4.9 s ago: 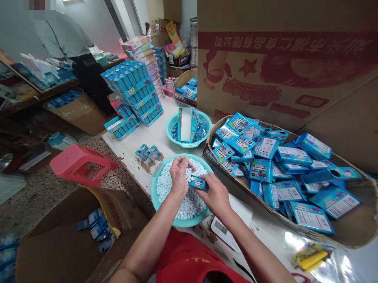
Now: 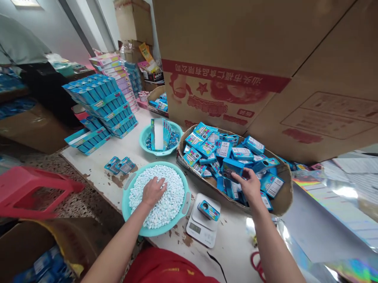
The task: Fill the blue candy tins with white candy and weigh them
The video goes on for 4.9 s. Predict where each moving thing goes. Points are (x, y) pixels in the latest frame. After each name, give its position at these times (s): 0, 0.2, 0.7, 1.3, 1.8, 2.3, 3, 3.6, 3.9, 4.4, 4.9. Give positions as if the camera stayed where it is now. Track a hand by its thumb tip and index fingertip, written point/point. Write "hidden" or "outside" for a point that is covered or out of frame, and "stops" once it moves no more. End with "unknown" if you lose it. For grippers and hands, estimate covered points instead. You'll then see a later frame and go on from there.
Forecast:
blue candy tin: (234, 170) (238, 180) (237, 250) (227, 259) (212, 241) (156, 190) (152, 186) (160, 184) (160, 184) (161, 184) (170, 194)
left hand: (164, 183)/(164, 180) (161, 179)/(161, 177) (159, 177)/(160, 175) (161, 179)/(163, 176) (148, 169)/(153, 171) (146, 164)/(148, 169) (148, 159)/(150, 167) (155, 157)/(158, 167) (155, 159)/(158, 170) (156, 162)/(159, 171) (162, 169)/(163, 170)
right hand: (232, 172)/(240, 170) (242, 180)/(240, 180) (242, 242)/(247, 235) (226, 258)/(235, 258) (220, 238)/(228, 229) (156, 193)/(160, 186) (151, 189)/(156, 182) (159, 186)/(164, 179) (158, 186)/(163, 180) (158, 186)/(163, 180) (169, 198)/(177, 191)

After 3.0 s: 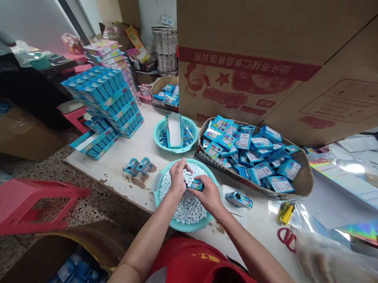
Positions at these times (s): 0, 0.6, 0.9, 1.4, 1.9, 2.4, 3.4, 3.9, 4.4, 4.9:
blue candy tin: (196, 185) (202, 182) (201, 182) (204, 182) (223, 192) (217, 195) (204, 186) (203, 186) (205, 186) (265, 226)
left hand: (186, 158)/(187, 166) (193, 155)/(195, 165) (193, 157)/(197, 168) (198, 160)/(201, 169) (195, 166)/(195, 167) (194, 174)/(193, 178) (200, 164)/(197, 169) (199, 162)/(197, 166) (205, 163)/(201, 168) (214, 179)/(213, 181)
right hand: (191, 188)/(193, 180) (198, 183)/(200, 176) (197, 184)/(199, 177) (200, 184)/(202, 177) (219, 195)/(222, 187) (213, 197)/(217, 190) (201, 190)/(202, 184) (201, 188)/(203, 181) (203, 190)/(204, 182) (260, 226)/(261, 221)

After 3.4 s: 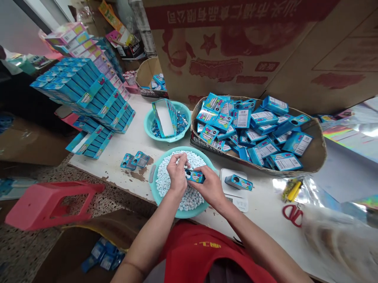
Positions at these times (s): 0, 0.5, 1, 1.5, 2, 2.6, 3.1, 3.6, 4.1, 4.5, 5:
blue candy tin: (194, 176) (193, 176) (194, 175) (253, 210) (282, 223) (281, 223) (282, 226) (286, 222) (283, 221) stops
left hand: (185, 154)/(184, 159) (184, 152)/(183, 156) (192, 152)/(189, 157) (206, 167)/(205, 169) (241, 179)/(241, 175) (227, 170)/(222, 170) (244, 173)/(234, 175) (244, 172)/(234, 175) (246, 175)/(239, 178) (249, 169)/(241, 176) (246, 174)/(238, 181)
right hand: (191, 180)/(192, 174) (191, 178)/(192, 171) (194, 179)/(195, 171) (255, 212)/(258, 205) (288, 222)/(290, 219) (286, 220)/(288, 218) (289, 224)/(291, 222) (294, 225)/(297, 220) (291, 222)/(293, 218) (289, 222)/(292, 218) (287, 220)/(290, 216)

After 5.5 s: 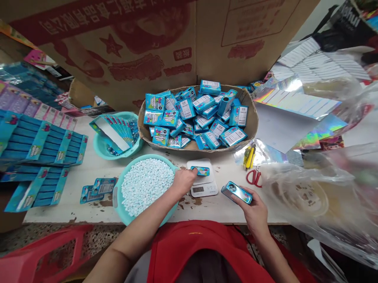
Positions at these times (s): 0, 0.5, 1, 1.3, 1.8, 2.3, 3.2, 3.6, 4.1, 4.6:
blue candy tin: (200, 171) (171, 179) (171, 198) (162, 194) (157, 193) (89, 217) (107, 201) stops
blue candy tin: (237, 193) (208, 175) (203, 173) (203, 173) (203, 173) (203, 173) (203, 173) (204, 173) (161, 192) (162, 189)
left hand: (197, 176)/(194, 173) (166, 185)/(164, 187) (144, 193)/(155, 194) (140, 181)/(155, 186) (145, 200)/(151, 196) (79, 226)/(82, 226) (160, 183)/(156, 176) (137, 177)/(140, 181) (121, 180)/(127, 187) (127, 174)/(133, 182)
right hand: (234, 194)/(240, 188) (203, 178)/(209, 171) (167, 207)/(171, 198) (158, 203)/(165, 196) (152, 204)/(157, 195) (192, 199)/(190, 199) (163, 196)/(159, 193) (195, 174)/(201, 167) (148, 201)/(152, 190) (152, 197)/(153, 187)

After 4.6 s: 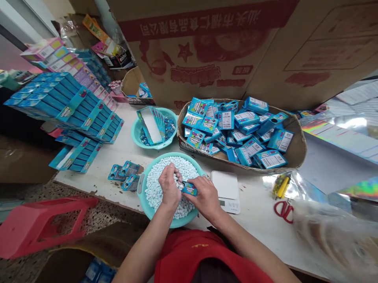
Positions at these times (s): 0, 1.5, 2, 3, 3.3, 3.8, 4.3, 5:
blue candy tin: (188, 188) (228, 182) stops
blue candy tin: (272, 123) (272, 123) (275, 124) (184, 186) (182, 183) (184, 179) (184, 181) (199, 182)
left hand: (175, 163)/(176, 172) (183, 177)/(182, 171) (178, 170)/(175, 170) (163, 163)/(168, 170) (168, 160)/(170, 167) (167, 158)/(169, 162) (173, 161)/(174, 164) (191, 167)/(188, 164)
right hand: (184, 192)/(187, 183) (278, 143)/(286, 137) (276, 123)/(280, 120) (180, 192)/(182, 181) (180, 189)/(182, 179) (181, 185)/(182, 176) (182, 186)/(183, 177) (200, 186)/(204, 177)

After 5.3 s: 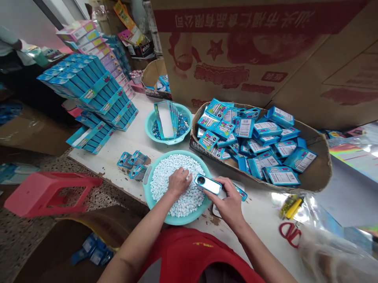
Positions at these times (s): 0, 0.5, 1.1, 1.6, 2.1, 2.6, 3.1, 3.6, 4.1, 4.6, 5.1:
blue candy tin: (209, 186) (188, 188) (188, 185) (188, 183) (187, 182) (193, 186) (233, 200) (277, 223) (279, 226) stops
left hand: (191, 174)/(189, 177) (169, 164)/(171, 169) (171, 160)/(172, 166) (173, 157)/(176, 166) (176, 160)/(177, 170) (178, 159)/(177, 168) (176, 168)/(176, 170) (235, 183)/(232, 185) (237, 183)/(234, 183) (239, 190)/(238, 189) (215, 167)/(219, 176)
right hand: (206, 188)/(211, 181) (185, 190)/(187, 183) (185, 188)/(186, 180) (187, 186)/(188, 178) (187, 187)/(188, 180) (188, 190)/(193, 181) (236, 208)/(238, 196) (275, 226)/(286, 225) (279, 231)/(302, 234) (236, 193)/(242, 184) (238, 196)/(244, 187)

